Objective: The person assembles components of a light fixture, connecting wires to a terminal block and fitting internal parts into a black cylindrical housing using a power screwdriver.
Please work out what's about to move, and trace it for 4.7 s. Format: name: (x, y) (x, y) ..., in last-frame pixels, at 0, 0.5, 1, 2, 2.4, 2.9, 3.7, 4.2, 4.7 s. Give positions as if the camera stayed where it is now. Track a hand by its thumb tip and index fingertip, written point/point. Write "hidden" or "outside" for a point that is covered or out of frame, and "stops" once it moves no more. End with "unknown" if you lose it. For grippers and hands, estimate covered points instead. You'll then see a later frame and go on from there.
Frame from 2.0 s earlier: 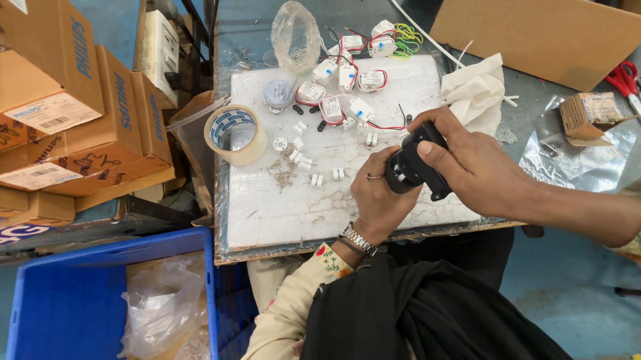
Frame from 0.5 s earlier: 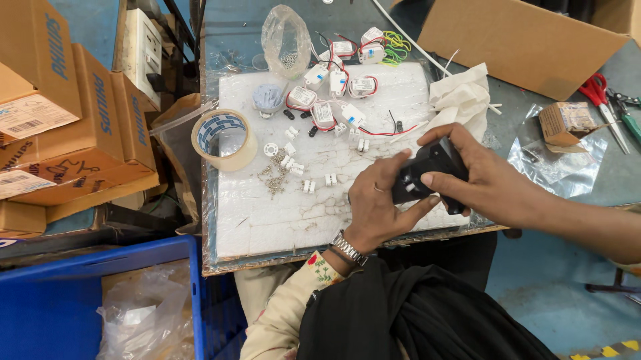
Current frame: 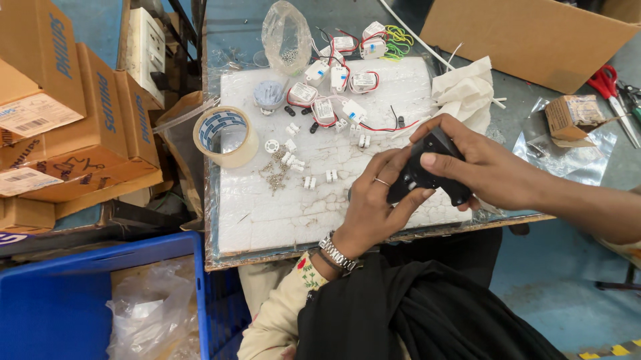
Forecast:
black cylindrical light fixture: (423, 172) (419, 174) (416, 184) (416, 214) (420, 222) (417, 228) (415, 227) (414, 223) (412, 208)
left hand: (428, 193)/(408, 147) (425, 193)/(404, 153) (428, 201)/(403, 155) (424, 215)/(413, 181) (427, 224)/(421, 193) (421, 228)/(416, 199) (424, 231)/(417, 202) (421, 225)/(413, 200) (428, 221)/(405, 185)
right hand: (420, 156)/(413, 142) (425, 147)/(412, 145) (431, 170)/(420, 152) (450, 243)/(451, 205) (457, 276)/(455, 234) (459, 291)/(457, 240) (458, 280)/(447, 227) (451, 263)/(441, 215) (439, 221)/(427, 185)

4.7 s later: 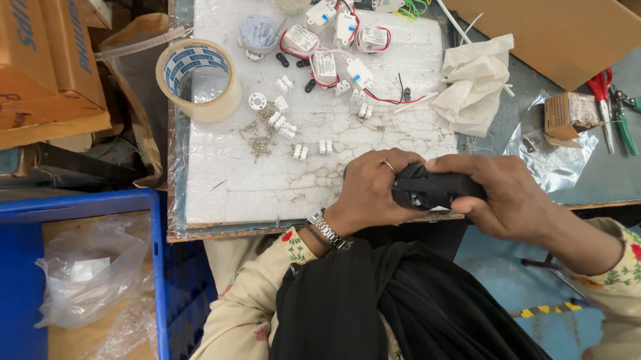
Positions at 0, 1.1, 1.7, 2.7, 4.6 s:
black cylindrical light fixture: (421, 188) (399, 161) (371, 158) (384, 158) (379, 138)
left hand: (434, 203)/(417, 161) (418, 173)/(403, 163) (405, 168)/(400, 156) (402, 189)/(389, 181) (401, 172)/(396, 163)
right hand: (451, 206)/(443, 165) (410, 144)/(409, 85) (387, 185)/(384, 174) (393, 90)/(367, 122) (492, 84)/(495, 85)

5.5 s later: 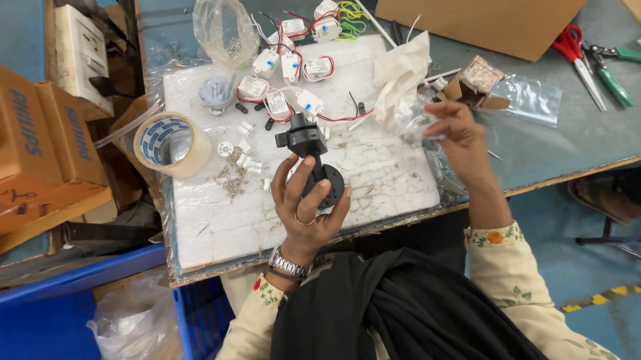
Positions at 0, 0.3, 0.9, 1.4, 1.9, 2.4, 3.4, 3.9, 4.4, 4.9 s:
black cylindrical light fixture: (312, 163) (313, 162) (315, 145) (317, 145) (305, 147) (309, 148) (300, 141) (288, 138) (283, 136) (310, 148)
small clear zip bag: (413, 118) (424, 115) (418, 144) (371, 182) (366, 191) (356, 191) (347, 189) (335, 192) (333, 181) (348, 176)
left hand: (346, 187)/(326, 181) (344, 184)/(326, 181) (344, 182)/(351, 171) (383, 210)/(354, 172) (354, 178)/(341, 177) (350, 190)/(338, 184) (334, 183)/(330, 179) (326, 175)/(320, 170) (320, 170)/(314, 166) (344, 188)/(338, 183)
right hand: (438, 138)/(429, 131) (456, 131)/(450, 115) (409, 151)/(422, 120) (377, 167)/(373, 155) (365, 182)/(369, 158) (356, 170)/(352, 168) (348, 180)/(343, 176) (374, 196)/(366, 186) (342, 201)/(341, 142) (355, 160)/(337, 148)

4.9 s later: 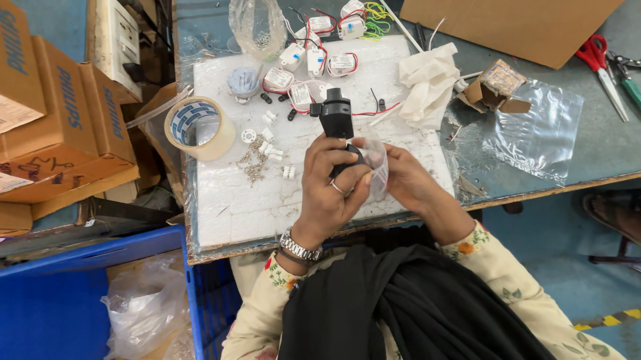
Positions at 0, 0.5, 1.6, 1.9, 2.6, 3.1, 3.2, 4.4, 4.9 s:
black cylindrical light fixture: (340, 135) (332, 126) (336, 133) (336, 136) (335, 134) (334, 135) (334, 132) (345, 135) (356, 146)
small clear zip bag: (373, 168) (425, 152) (400, 117) (393, 108) (388, 118) (388, 103) (393, 98) hidden hidden
bunch of small black screws: hidden (448, 158) (401, 121) (382, 135) stops
right hand: (379, 155)/(362, 144) (449, 129)/(437, 124) (417, 86)/(411, 78) (407, 73)/(410, 69) (395, 93)/(386, 84) (394, 82)/(401, 72) (397, 81)/(406, 65) (408, 97)/(407, 88) (404, 110)/(376, 84)

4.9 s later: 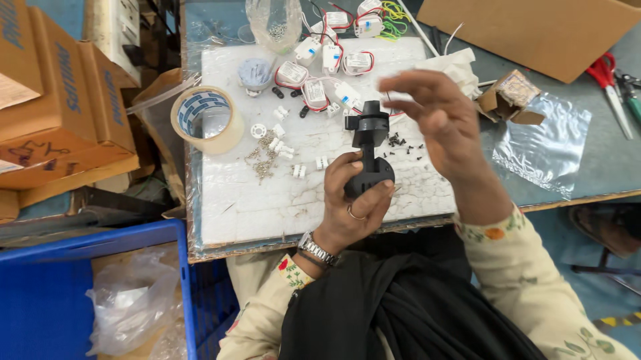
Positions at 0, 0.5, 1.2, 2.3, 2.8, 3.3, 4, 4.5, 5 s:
black cylindrical light fixture: (369, 152) (370, 159) (362, 156) (366, 154) (362, 152) (357, 147) stops
green power screwdriver: hidden hidden hidden hidden hidden hidden (550, 16) (524, 95) (515, 98)
left hand: (387, 187)/(390, 184) (387, 190)/(392, 190) (382, 190)/(378, 189) (383, 188)/(382, 188) (380, 186)/(379, 185) (376, 180)/(374, 180) stops
right hand: (430, 121)/(400, 91) (362, 115)/(340, 127) (425, 141)/(427, 136) (389, 169)/(386, 169) (383, 168)/(388, 152) outside outside outside/(594, 47) outside/(575, 61)

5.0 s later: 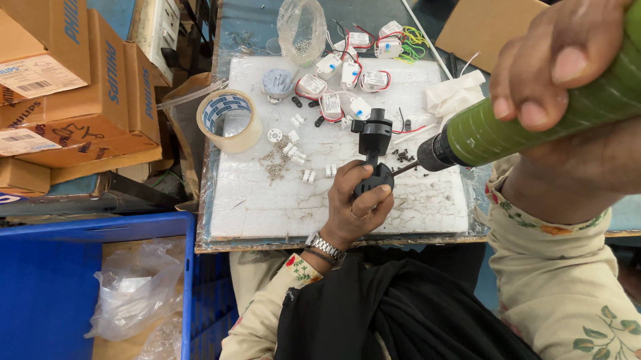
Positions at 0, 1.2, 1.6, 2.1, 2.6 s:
black cylindrical light fixture: (374, 157) (374, 157) (373, 156) (379, 155) (403, 167)
green power screwdriver: (521, 120) (537, 96) (544, 73) (537, 53) (536, 106)
left hand: (387, 189)/(384, 188) (388, 190)/(386, 189) (388, 190)/(385, 189) (389, 189)/(392, 183) (452, 108)/(483, 95)
right hand: outside/(576, 91) outside/(513, 77) outside/(501, 78) outside/(548, 15) (633, 56)/(553, 49)

